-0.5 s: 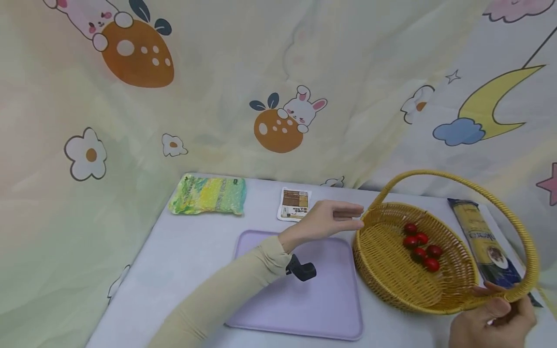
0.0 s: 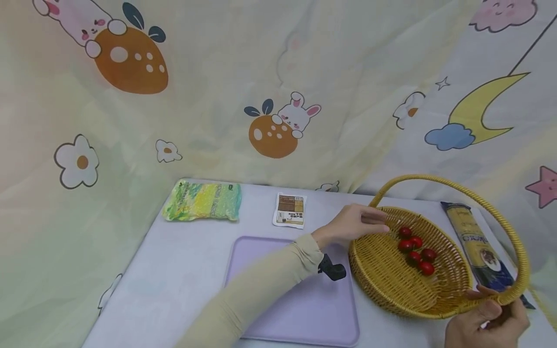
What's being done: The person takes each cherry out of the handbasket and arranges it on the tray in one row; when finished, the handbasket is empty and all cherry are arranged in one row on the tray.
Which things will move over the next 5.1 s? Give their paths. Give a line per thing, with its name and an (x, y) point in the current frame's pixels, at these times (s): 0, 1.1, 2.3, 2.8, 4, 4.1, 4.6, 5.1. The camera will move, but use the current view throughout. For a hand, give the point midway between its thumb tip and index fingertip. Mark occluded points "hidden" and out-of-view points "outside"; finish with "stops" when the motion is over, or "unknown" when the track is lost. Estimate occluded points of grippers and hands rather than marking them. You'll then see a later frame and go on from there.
red cherry: (405, 246) (405, 246) (407, 250) (407, 250) (408, 238) (402, 235) (332, 234) (253, 263)
left hand: (392, 224) (425, 235) (412, 251) (416, 253) (417, 233) (410, 231) (339, 233) (256, 262)

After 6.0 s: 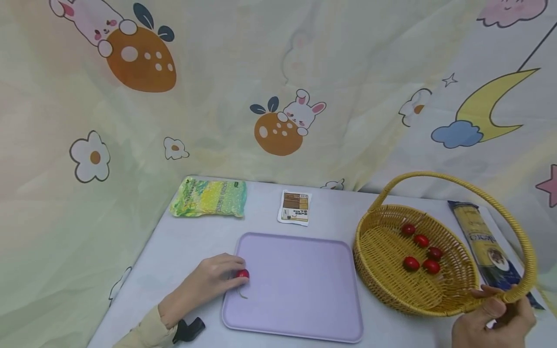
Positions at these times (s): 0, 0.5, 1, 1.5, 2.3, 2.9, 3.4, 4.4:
red cherry: (411, 264) (411, 264) (411, 264) (411, 264) (411, 264) (415, 261) (420, 262) (345, 244)
left hand: (247, 278) (288, 256) (374, 238) (438, 226) (435, 264) (426, 269) (428, 268) (351, 248)

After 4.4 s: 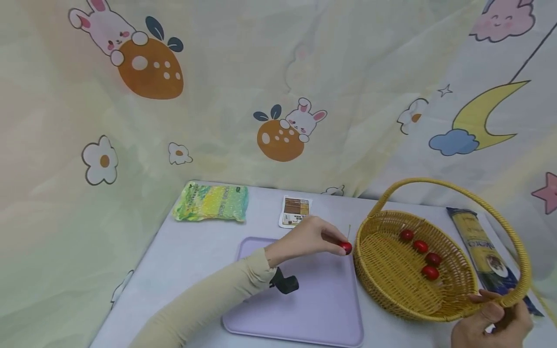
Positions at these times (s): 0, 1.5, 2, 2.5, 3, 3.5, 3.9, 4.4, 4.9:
red cherry: (346, 247) (259, 280) stops
left hand: (351, 252) (262, 286) (261, 288) (293, 263) (358, 236) (390, 230) (411, 232) (429, 228) (431, 231)

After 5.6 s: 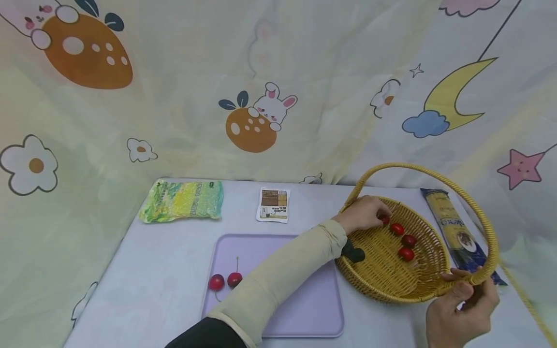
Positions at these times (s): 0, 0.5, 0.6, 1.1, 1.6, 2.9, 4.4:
red cherry: (384, 219) (386, 224) (385, 225) (393, 223) (378, 217) (262, 261) (256, 279)
left hand: (392, 220) (391, 227) (391, 229) (401, 227) (383, 219) (269, 264) (288, 247)

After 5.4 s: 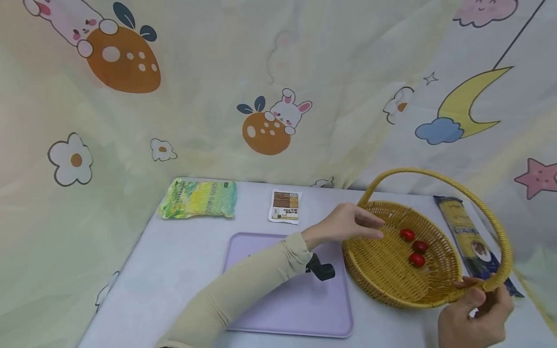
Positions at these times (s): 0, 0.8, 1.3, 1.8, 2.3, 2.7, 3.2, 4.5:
red cherry: (407, 235) (407, 235) (407, 235) (407, 234) (410, 237) (411, 238) (409, 244) (396, 231)
left hand: (387, 233) (423, 229) (421, 231) (418, 235) (415, 241) (417, 241) (419, 247) (403, 235)

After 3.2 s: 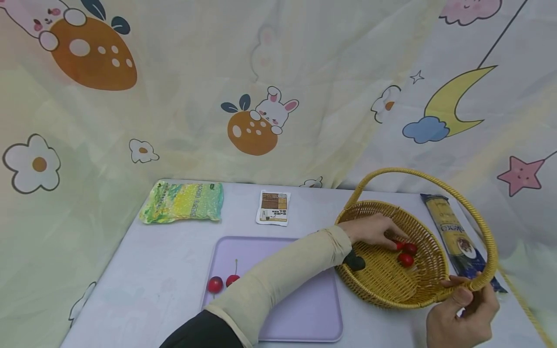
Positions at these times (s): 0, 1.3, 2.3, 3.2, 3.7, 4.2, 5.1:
red cherry: (399, 245) (385, 232) (305, 257) (280, 278) (279, 279) (279, 279) hidden
left hand: (408, 246) (392, 236) (311, 260) (286, 283) (290, 272) (331, 246) (418, 235)

